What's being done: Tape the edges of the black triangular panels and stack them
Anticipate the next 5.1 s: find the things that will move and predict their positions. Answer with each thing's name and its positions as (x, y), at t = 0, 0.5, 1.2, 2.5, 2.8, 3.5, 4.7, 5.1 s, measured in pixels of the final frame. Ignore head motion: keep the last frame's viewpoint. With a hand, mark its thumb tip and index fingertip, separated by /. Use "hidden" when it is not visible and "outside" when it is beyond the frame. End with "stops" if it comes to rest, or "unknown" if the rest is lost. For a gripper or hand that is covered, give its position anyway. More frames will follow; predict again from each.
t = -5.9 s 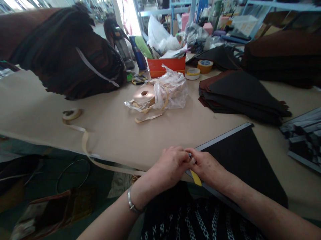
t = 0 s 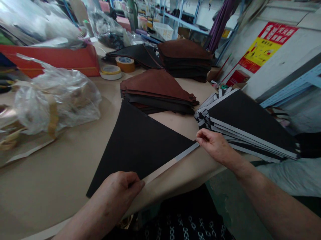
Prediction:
black triangular panel: (136, 143) (136, 143) (136, 143) (136, 143) (136, 143) (136, 143) (136, 143) (143, 152)
yellow-handled knife: hidden (190, 136) (192, 135) (162, 149) (110, 202) (108, 207) (106, 219) (180, 132)
beige tape strip on a roll: (170, 164) (160, 170) (95, 219) outside outside outside hidden (89, 228)
left hand: (143, 182)/(133, 198) (134, 186)/(125, 202) outside unknown
right hand: (197, 140)/(197, 142) (182, 140)/(186, 144) (181, 142)/(187, 142) (158, 162)/(161, 160) (113, 209)/(112, 208) (110, 211)/(112, 217) (116, 223)/(113, 226) (179, 139)/(180, 138)

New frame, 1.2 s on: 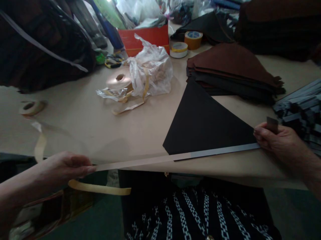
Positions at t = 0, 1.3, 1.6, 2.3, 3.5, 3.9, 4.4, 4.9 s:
black triangular panel: (203, 127) (203, 127) (203, 127) (203, 127) (203, 127) (199, 128) (211, 139) (229, 155)
yellow-handled knife: (272, 126) (230, 130) (178, 154) (182, 155) (176, 162) (255, 118) (256, 134) (258, 156)
beige tape strip on a roll: (171, 159) (143, 161) (129, 169) (114, 177) (106, 200) (169, 162) (179, 154) (200, 157)
right hand: (252, 129)/(257, 132) (223, 140)/(224, 140) (180, 159)/(178, 158) (185, 158)/(184, 163) (183, 168)/(180, 169) (252, 125)/(249, 125) unknown

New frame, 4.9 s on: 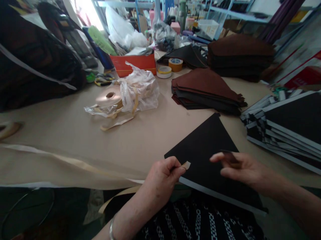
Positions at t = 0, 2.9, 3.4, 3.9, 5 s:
yellow-handled knife: (231, 159) (220, 109) (222, 110) (200, 124) (172, 168)
beige tape strip on a roll: (186, 165) (155, 181) (149, 186) (131, 186) (105, 207)
right hand: (221, 170)/(212, 162) (215, 117)/(218, 115) (215, 118)/(218, 115) (199, 129)/(200, 135) (171, 165)/(169, 162)

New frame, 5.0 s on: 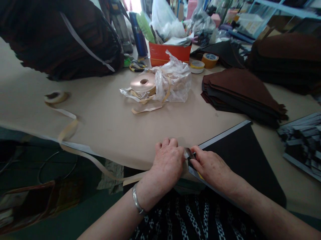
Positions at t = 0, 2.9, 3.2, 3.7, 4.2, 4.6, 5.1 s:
black triangular panel: hidden (320, 61) (234, 137) (205, 139) (214, 135) stops
yellow-handled knife: (194, 163) hidden (243, 83) (228, 157) (242, 157) (237, 163) (291, 163)
beige tape strip on a roll: (133, 179) hidden (163, 135) (203, 168) (222, 168) (225, 172) (241, 164)

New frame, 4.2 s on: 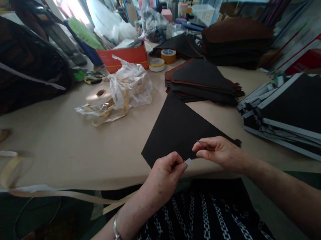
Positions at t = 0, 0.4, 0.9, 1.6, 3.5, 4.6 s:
yellow-handled knife: (205, 145) (200, 152) (248, 135) (241, 138) (221, 141) (156, 163)
beige tape strip on a roll: (188, 162) (192, 165) (209, 150) (205, 150) (139, 171) (87, 185)
left hand: (185, 164)/(182, 172) (191, 169)/(186, 175) (186, 158)/(177, 167) (182, 156)/(174, 164) (37, 192)/(29, 203) (138, 172)/(137, 172)
right hand: (197, 152)/(194, 151) (194, 163)/(198, 165) (241, 142)/(242, 143) (238, 142)/(238, 145) (218, 148)/(221, 146) (156, 165)/(157, 171)

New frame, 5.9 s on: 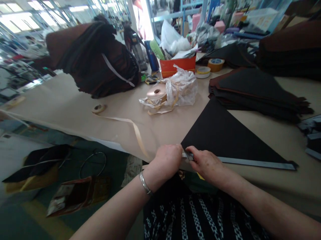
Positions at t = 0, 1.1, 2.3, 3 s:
black triangular panel: (226, 137) (218, 138) (239, 168) (239, 168)
yellow-handled knife: (195, 165) (260, 124) (233, 144) (268, 117)
beige tape strip on a roll: (144, 152) (188, 147) (220, 155) (217, 136)
left hand: (177, 156)/(179, 156) (186, 149)/(182, 154) (221, 158)/(216, 162) (198, 142)/(190, 151)
right hand: (193, 162)/(187, 152) (255, 130)/(253, 130) (224, 154)/(223, 154) (262, 124)/(265, 126)

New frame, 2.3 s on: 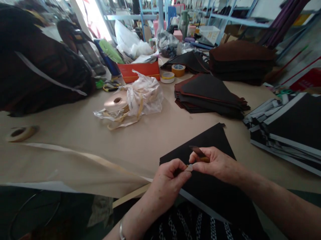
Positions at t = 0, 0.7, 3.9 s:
yellow-handled knife: (200, 154) (225, 117) (167, 152)
beige tape strip on a roll: (189, 169) (188, 143) (111, 193)
left hand: (191, 173)/(186, 178) (168, 157)/(162, 168) unknown
right hand: (193, 167)/(193, 166) (222, 124)/(224, 125) (166, 158)/(170, 159)

